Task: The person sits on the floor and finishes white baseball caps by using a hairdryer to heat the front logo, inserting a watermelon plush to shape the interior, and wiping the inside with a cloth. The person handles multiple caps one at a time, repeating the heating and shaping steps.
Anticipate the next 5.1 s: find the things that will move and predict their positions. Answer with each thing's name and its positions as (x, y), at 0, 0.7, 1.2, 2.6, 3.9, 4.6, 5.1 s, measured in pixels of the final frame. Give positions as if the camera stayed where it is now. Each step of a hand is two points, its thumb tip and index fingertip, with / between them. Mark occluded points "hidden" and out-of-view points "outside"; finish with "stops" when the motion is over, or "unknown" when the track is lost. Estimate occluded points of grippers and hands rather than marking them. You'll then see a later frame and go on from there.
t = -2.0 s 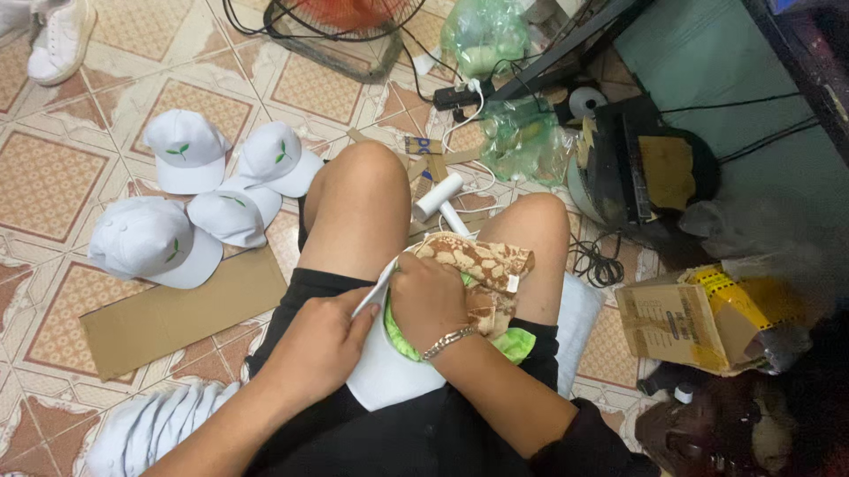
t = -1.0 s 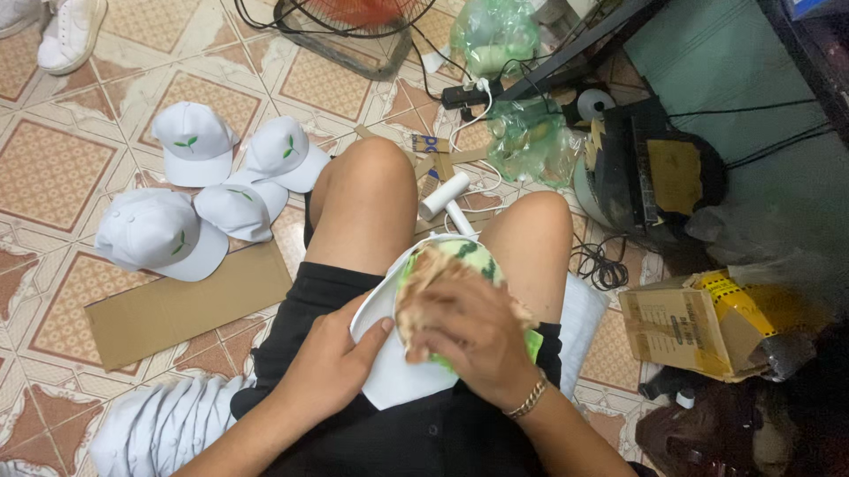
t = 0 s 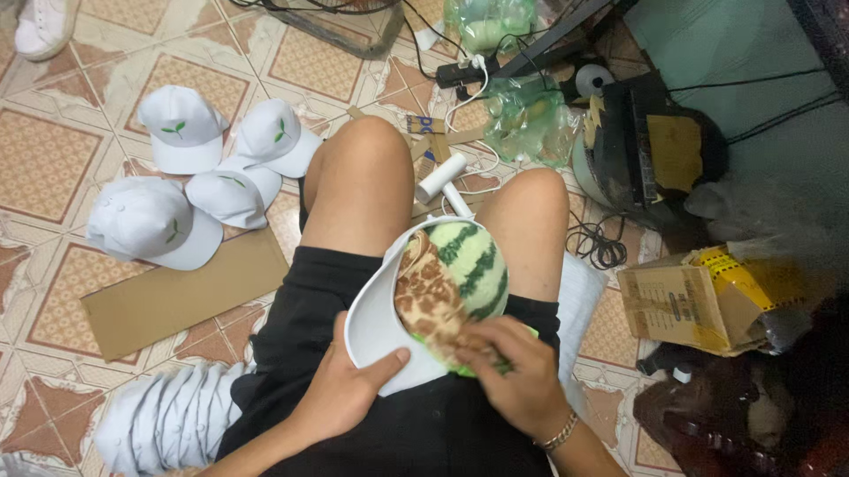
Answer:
white baseball cap with green sprout logo: (395, 325) (447, 273) (472, 291) (443, 225) outside outside (467, 18)
white handheld steamer (hairdryer): (442, 180) (442, 180) (442, 180) hidden (447, 177) (672, 91) (682, 101)
lime green cloth: (475, 366) hidden hidden (375, 216) (362, 4) hidden hidden
left hand: (404, 349)/(388, 314) (438, 375)/(433, 348) (454, 376)/(445, 360) (394, 286)/(371, 250) (403, 19)/(401, 4) (388, 7)/outside (388, 19)/(425, 8)
right hand: (458, 348)/(462, 327) (432, 326)/(432, 320) (455, 345)/(458, 320) (492, 266)/(459, 245) (438, 201)/(452, 186) (603, 104)/(595, 107) (631, 118)/(597, 127)

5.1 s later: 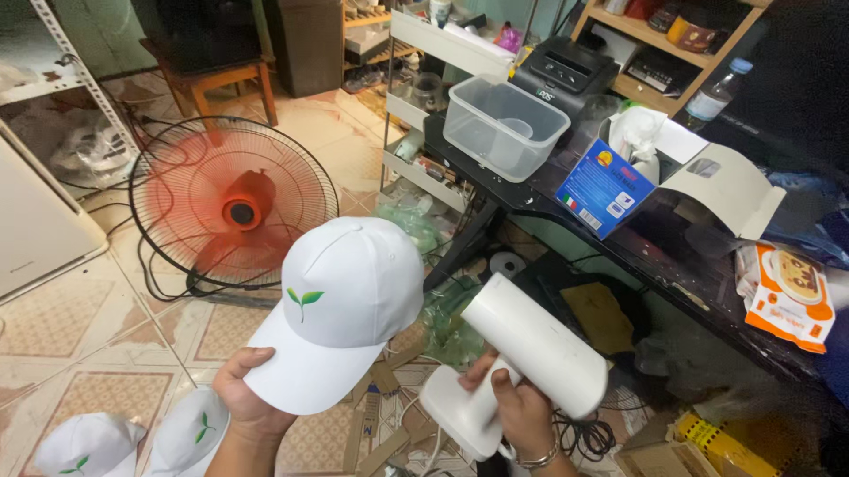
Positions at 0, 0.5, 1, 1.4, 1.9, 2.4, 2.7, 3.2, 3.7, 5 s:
white baseball cap with green sprout logo: (340, 311) (371, 324) (372, 337) (362, 341) (365, 328) (361, 333) (361, 332) (354, 327) (351, 315) (353, 337)
white handheld steamer (hairdryer): (527, 355) (511, 347) (508, 361) (500, 358) (503, 347) (446, 394) (451, 381) (445, 375) (458, 354) (465, 372)
lime green cloth: hidden hidden hidden hidden hidden (312, 316) (307, 318) (299, 315) (291, 313) (303, 308)
left hand: (263, 350)/(305, 310) (295, 352)/(333, 324) (300, 357)/(340, 335) (295, 362)/(334, 335) (287, 363)/(331, 333) (318, 370)/(342, 333) (330, 377)/(347, 340) (333, 378)/(348, 341) (332, 380)/(346, 339) (318, 397)/(332, 377)
right hand: (497, 368)/(479, 368) (477, 376)/(480, 374) (487, 379)/(484, 374) (486, 381)/(484, 375) (470, 382)/(467, 376) (449, 385)/(450, 370) (437, 392)/(437, 365) (435, 389)/(437, 381) (430, 387)/(431, 387) (464, 377)/(467, 353)

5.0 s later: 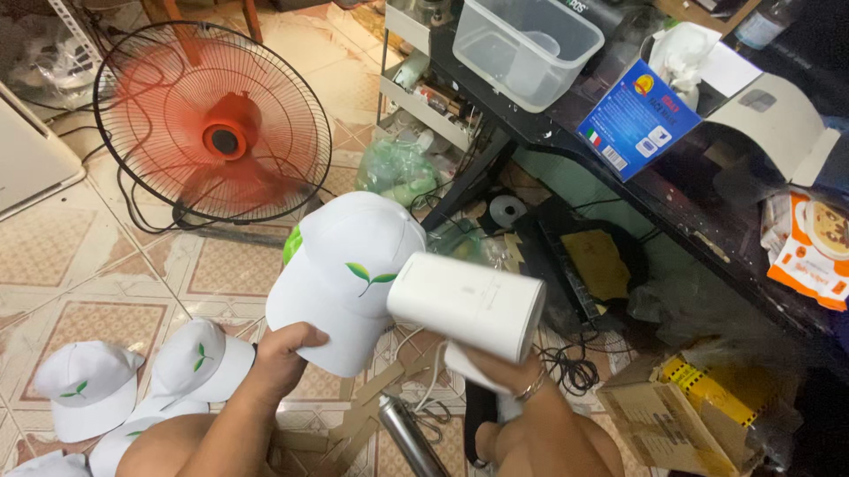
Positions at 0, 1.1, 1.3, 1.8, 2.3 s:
white baseball cap with green sprout logo: (348, 276) (358, 280) (368, 278) (367, 283) (371, 288)
white handheld steamer (hairdryer): (466, 310) (479, 304) (475, 291) (439, 319) (434, 331)
lime green cloth: (292, 245) (318, 239) (333, 245) (339, 257) (347, 261)
left hand: (313, 335)/(327, 316) (323, 345)/(340, 301) (345, 347)/(355, 328) (358, 346)/(362, 330) (358, 351)/(368, 328)
right hand: (463, 315)/(466, 292) (477, 325)/(477, 293) (468, 326)/(468, 295) (460, 328)/(455, 303) (460, 352)/(458, 317)

